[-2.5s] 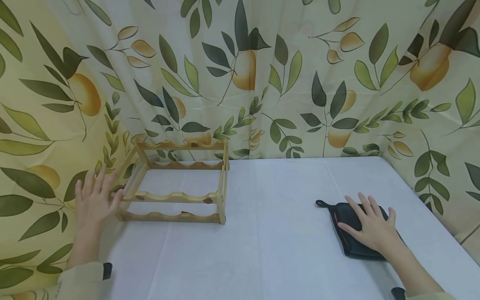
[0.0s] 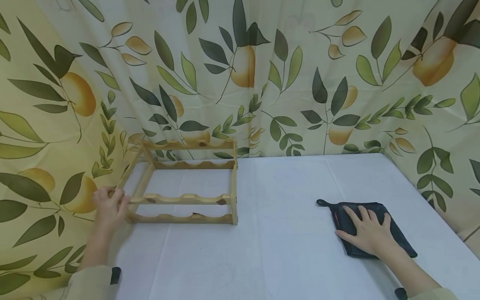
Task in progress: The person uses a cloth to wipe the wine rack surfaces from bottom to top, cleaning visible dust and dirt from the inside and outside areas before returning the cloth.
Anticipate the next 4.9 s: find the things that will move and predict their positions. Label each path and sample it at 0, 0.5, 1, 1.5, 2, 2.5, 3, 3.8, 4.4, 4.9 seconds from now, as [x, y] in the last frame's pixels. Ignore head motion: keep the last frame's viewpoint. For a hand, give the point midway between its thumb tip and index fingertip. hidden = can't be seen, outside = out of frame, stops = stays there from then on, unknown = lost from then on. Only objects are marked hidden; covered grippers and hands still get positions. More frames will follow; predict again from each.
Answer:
wooden wine rack: [185, 182] [197, 182] [208, 183] [220, 183] [234, 182] [247, 180] [259, 177] [266, 172] stops
dark folded cloth: [371, 229] [371, 229] [373, 229] [373, 226] [369, 216] [366, 208] [365, 203] [353, 192] [330, 189] [331, 189]
left hand: [135, 196] [148, 196] [159, 196] [174, 196] [191, 196] [204, 195] [219, 194] [232, 190] stops
right hand: [349, 219] [349, 221] [355, 219] [360, 215] [361, 206] [367, 200] [369, 197] [359, 190] [324, 192] [318, 193]

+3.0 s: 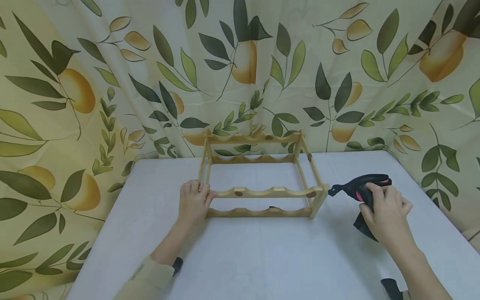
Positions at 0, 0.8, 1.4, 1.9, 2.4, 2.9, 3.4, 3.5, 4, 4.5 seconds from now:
wooden wine rack: [260, 175] [267, 170] stops
dark folded cloth: [368, 203] [357, 192] [333, 188] [334, 189] [334, 186] [335, 187] [334, 185] [334, 185] [334, 188] [334, 191]
left hand: [220, 193] [233, 188] stops
right hand: [373, 196] [363, 190] [327, 191] [321, 192] [320, 188] [321, 189] [321, 188] [321, 188] [322, 193] [325, 191]

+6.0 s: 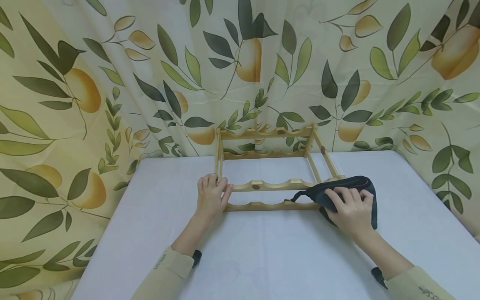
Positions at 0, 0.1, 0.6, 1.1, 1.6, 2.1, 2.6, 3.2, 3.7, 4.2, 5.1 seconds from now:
dark folded cloth: [346, 200] [348, 204] [346, 199] [344, 205] [331, 197] [311, 193] [288, 189] [273, 187] [272, 186] [272, 188] [275, 195]
right hand: [336, 195] [336, 196] [336, 192] [331, 198] [322, 194] [302, 193] [280, 193] [260, 193] [256, 192] [257, 193] [262, 197]

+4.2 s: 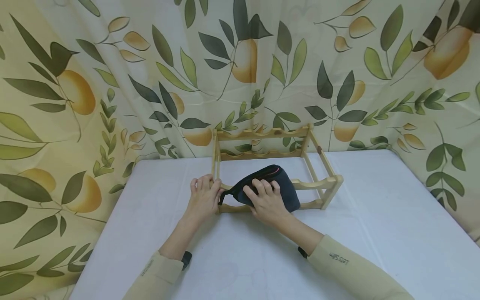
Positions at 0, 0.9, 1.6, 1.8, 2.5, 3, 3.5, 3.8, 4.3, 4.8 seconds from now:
dark folded cloth: [269, 188] [272, 195] [272, 192] [273, 190] [278, 197] [280, 195] [278, 195] [280, 198] [275, 194] [283, 200]

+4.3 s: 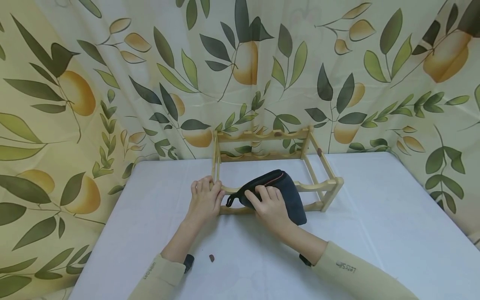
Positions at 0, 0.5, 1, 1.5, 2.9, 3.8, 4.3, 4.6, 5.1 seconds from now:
wooden wine rack: [269, 172] [269, 172] [269, 172] [269, 172] [267, 186] stops
dark folded cloth: [275, 196] [284, 202] [294, 202] [316, 187] [313, 126] [297, 137] stops
left hand: [230, 189] [230, 189] [230, 187] [240, 190] [233, 207] stops
right hand: [259, 193] [264, 198] [274, 201] [295, 187] [296, 139] [287, 149] stops

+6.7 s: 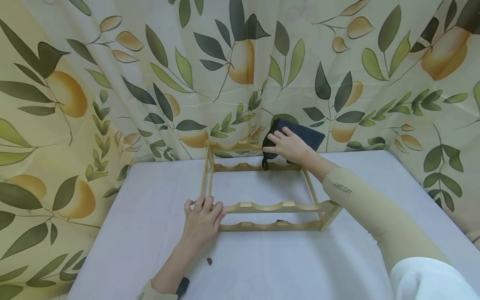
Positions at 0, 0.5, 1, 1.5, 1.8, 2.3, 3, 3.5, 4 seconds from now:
dark folded cloth: [293, 140] [308, 140] [299, 138] [301, 139] [306, 139] [302, 139] [300, 139] [304, 138] [305, 125]
right hand: [282, 150] [293, 149] [286, 150] [288, 150] [290, 150] [289, 151] [289, 151] [291, 150] [291, 136]

